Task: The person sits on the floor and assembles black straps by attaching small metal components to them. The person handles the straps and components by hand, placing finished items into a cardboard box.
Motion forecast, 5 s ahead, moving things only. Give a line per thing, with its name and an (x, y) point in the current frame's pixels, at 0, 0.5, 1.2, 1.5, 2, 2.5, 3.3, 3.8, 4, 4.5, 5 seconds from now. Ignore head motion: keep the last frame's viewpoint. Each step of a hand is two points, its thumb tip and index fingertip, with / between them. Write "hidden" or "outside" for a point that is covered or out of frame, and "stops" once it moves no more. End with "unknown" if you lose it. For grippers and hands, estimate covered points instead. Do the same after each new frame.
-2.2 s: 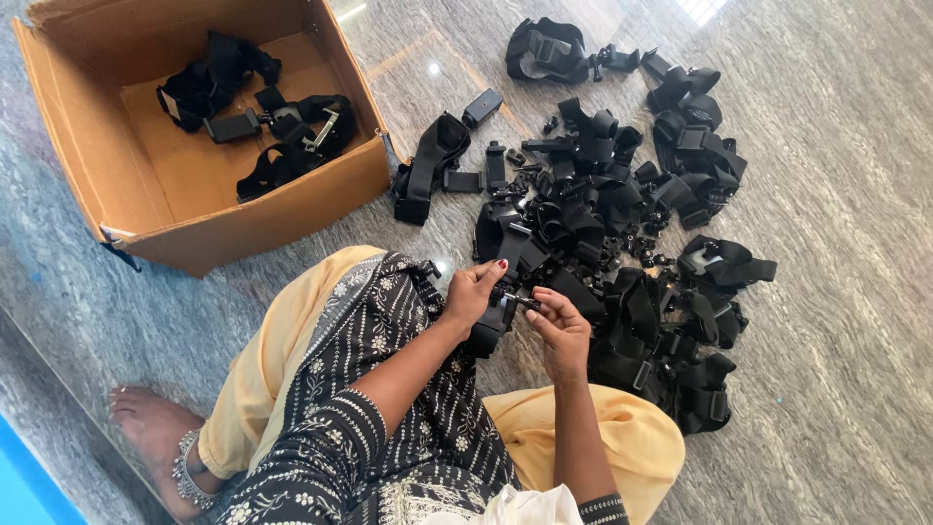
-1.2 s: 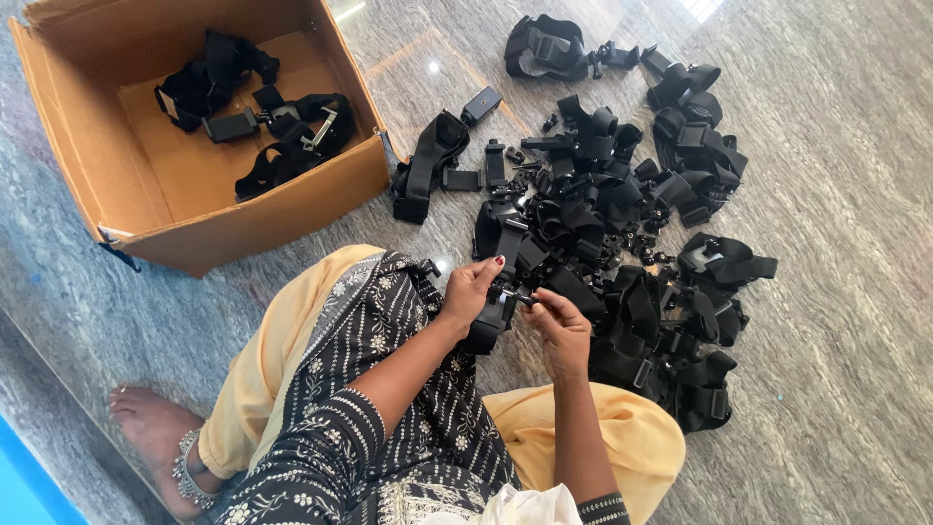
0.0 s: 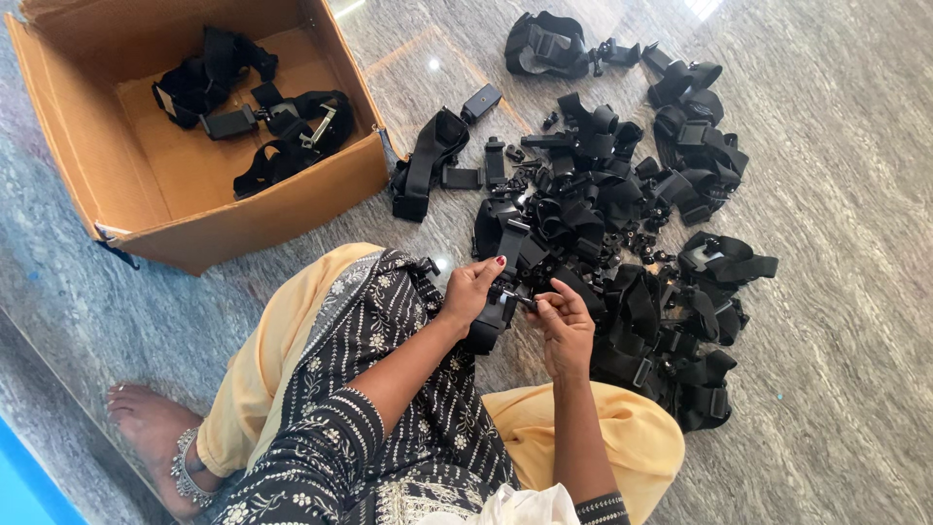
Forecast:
black head strap with phone clamp: (496, 300) (495, 299) (494, 300) (495, 303) (495, 310) (501, 324) stops
black thumb screw: (526, 302) (527, 298) (525, 303) (524, 301) (527, 310) (532, 328) stops
left hand: (499, 262)/(505, 263) (497, 259)/(506, 263) (497, 259)/(509, 265) (498, 260)/(509, 267) (500, 272)/(511, 274) (510, 278)/(521, 274) (501, 276)/(516, 274) (506, 275)/(517, 269) (504, 272)/(521, 279) (501, 269)/(512, 292) (505, 273)/(516, 295)
right hand: (542, 303)/(553, 280) (537, 312)/(544, 295) (540, 299)/(533, 292) (536, 306)/(532, 296) (537, 321)/(536, 306) (547, 333)/(545, 320) (538, 338)/(542, 320) (548, 330)/(547, 315) (544, 331)/(542, 321) (541, 336)/(548, 315) (550, 332)/(553, 314)

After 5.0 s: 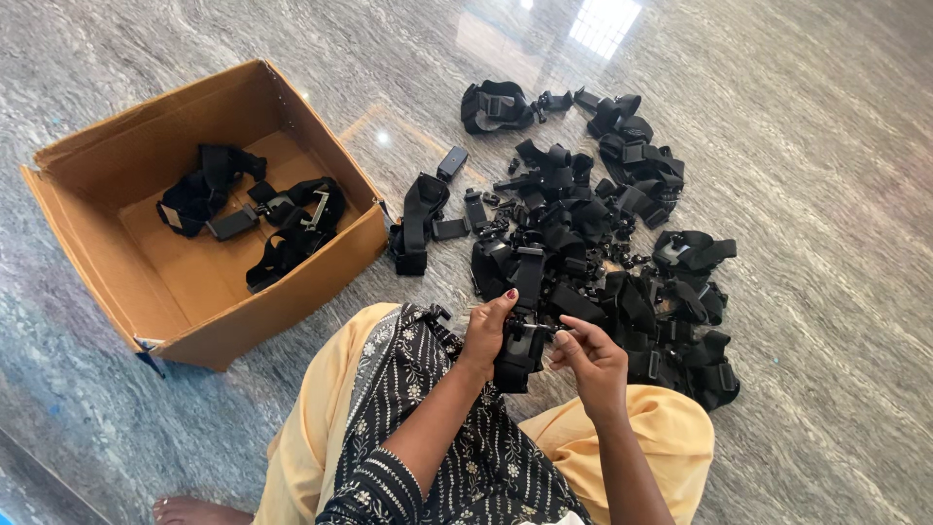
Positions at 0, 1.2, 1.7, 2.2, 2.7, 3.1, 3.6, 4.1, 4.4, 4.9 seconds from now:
left hand: (512, 293)/(526, 311) (512, 288)/(525, 303) (515, 292)/(528, 306) (521, 294)/(530, 285) (518, 291)/(528, 285) (521, 295)/(531, 291) (515, 294)/(525, 292) (517, 294)/(528, 292) (522, 293)/(530, 308) (516, 293)/(528, 291)
right hand: (563, 336)/(561, 320) (561, 338)/(562, 319) (568, 330)/(566, 320) (570, 322)/(563, 337) (562, 334)/(558, 327) (565, 334)/(559, 326) (563, 338)/(555, 338) (565, 335)/(558, 327) (568, 331)/(554, 339) (562, 339)/(557, 328)

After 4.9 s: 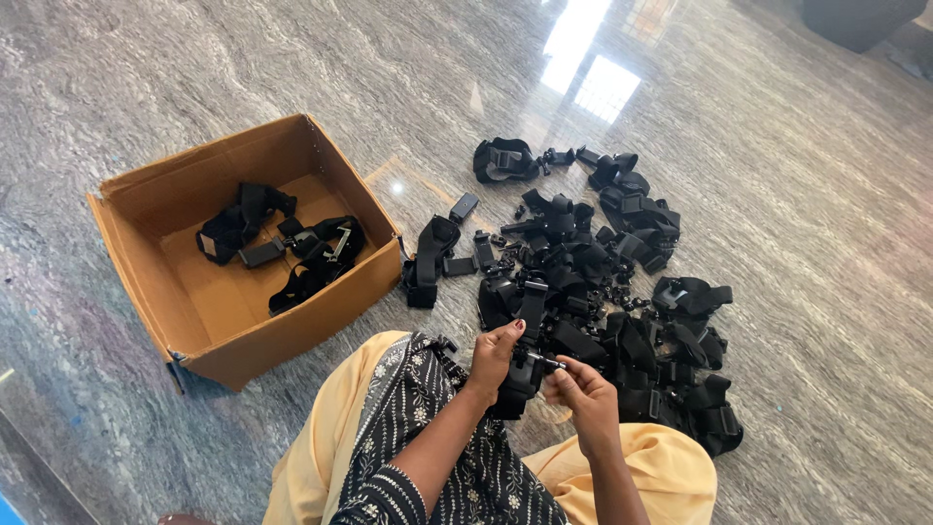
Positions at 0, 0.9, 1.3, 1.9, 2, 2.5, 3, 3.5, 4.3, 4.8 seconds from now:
black thumb screw: (551, 363) (557, 372) (545, 365) (546, 365) (552, 361) (545, 363) (547, 366) (544, 360) (538, 344) (528, 334)
left hand: (518, 326)/(530, 324) (527, 334)/(535, 348) (516, 323)/(530, 325) (517, 324)/(530, 330) (521, 326)/(533, 336) (517, 324)/(528, 322) (520, 327)/(529, 323) (513, 327)/(525, 332) (499, 317)/(513, 328) (487, 316)/(503, 328)
right hand: (562, 370)/(557, 360) (574, 366)/(572, 358) (562, 368)/(554, 375) (561, 362)/(550, 367) (566, 358)/(554, 365) (562, 367)/(554, 369) (564, 363)/(553, 360) (561, 359)/(550, 356) (553, 351)/(553, 338) (537, 341)/(537, 312)

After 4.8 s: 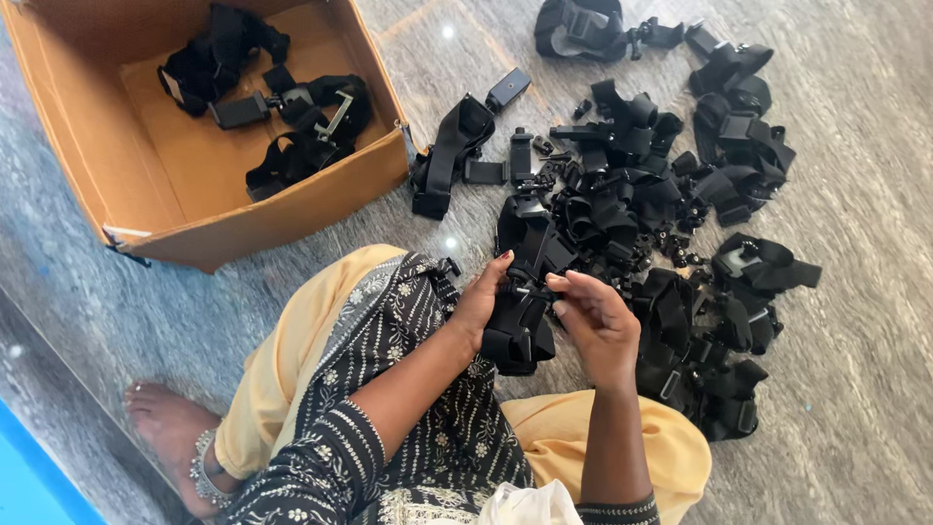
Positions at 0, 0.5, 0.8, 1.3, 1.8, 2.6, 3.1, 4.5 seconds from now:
left hand: (507, 253)/(525, 269) (512, 262)/(531, 281) (512, 266)/(531, 282) (512, 266)/(536, 285) (514, 268)/(532, 290) (506, 263)/(526, 280) (508, 264)/(524, 287) (505, 266)/(521, 286)
right hand: (558, 306)/(570, 273) (545, 314)/(557, 290) (545, 310)/(550, 283) (550, 315)/(569, 283) (550, 307)/(561, 281) (563, 308)/(568, 291) (558, 308)/(561, 296) (554, 307)/(568, 288)

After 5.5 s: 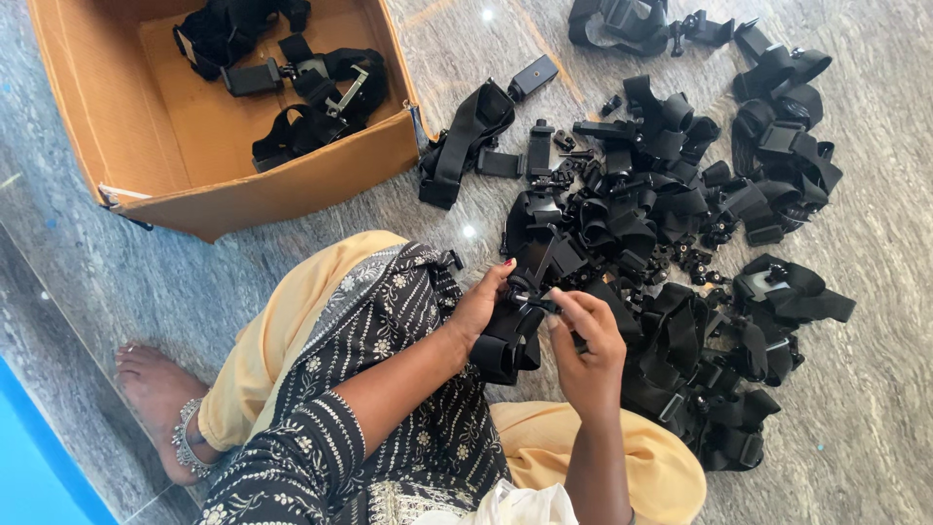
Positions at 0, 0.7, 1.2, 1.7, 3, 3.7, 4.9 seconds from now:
black head strap with phone clamp: (513, 318) (515, 319) (513, 317) (512, 316) (512, 305) (514, 295) (518, 292)
left hand: (510, 262)/(526, 284) (511, 264)/(525, 285) (508, 262)/(522, 280) (508, 261)/(522, 284) (511, 263)/(522, 284) (513, 263)/(526, 266) (515, 265)/(527, 255)

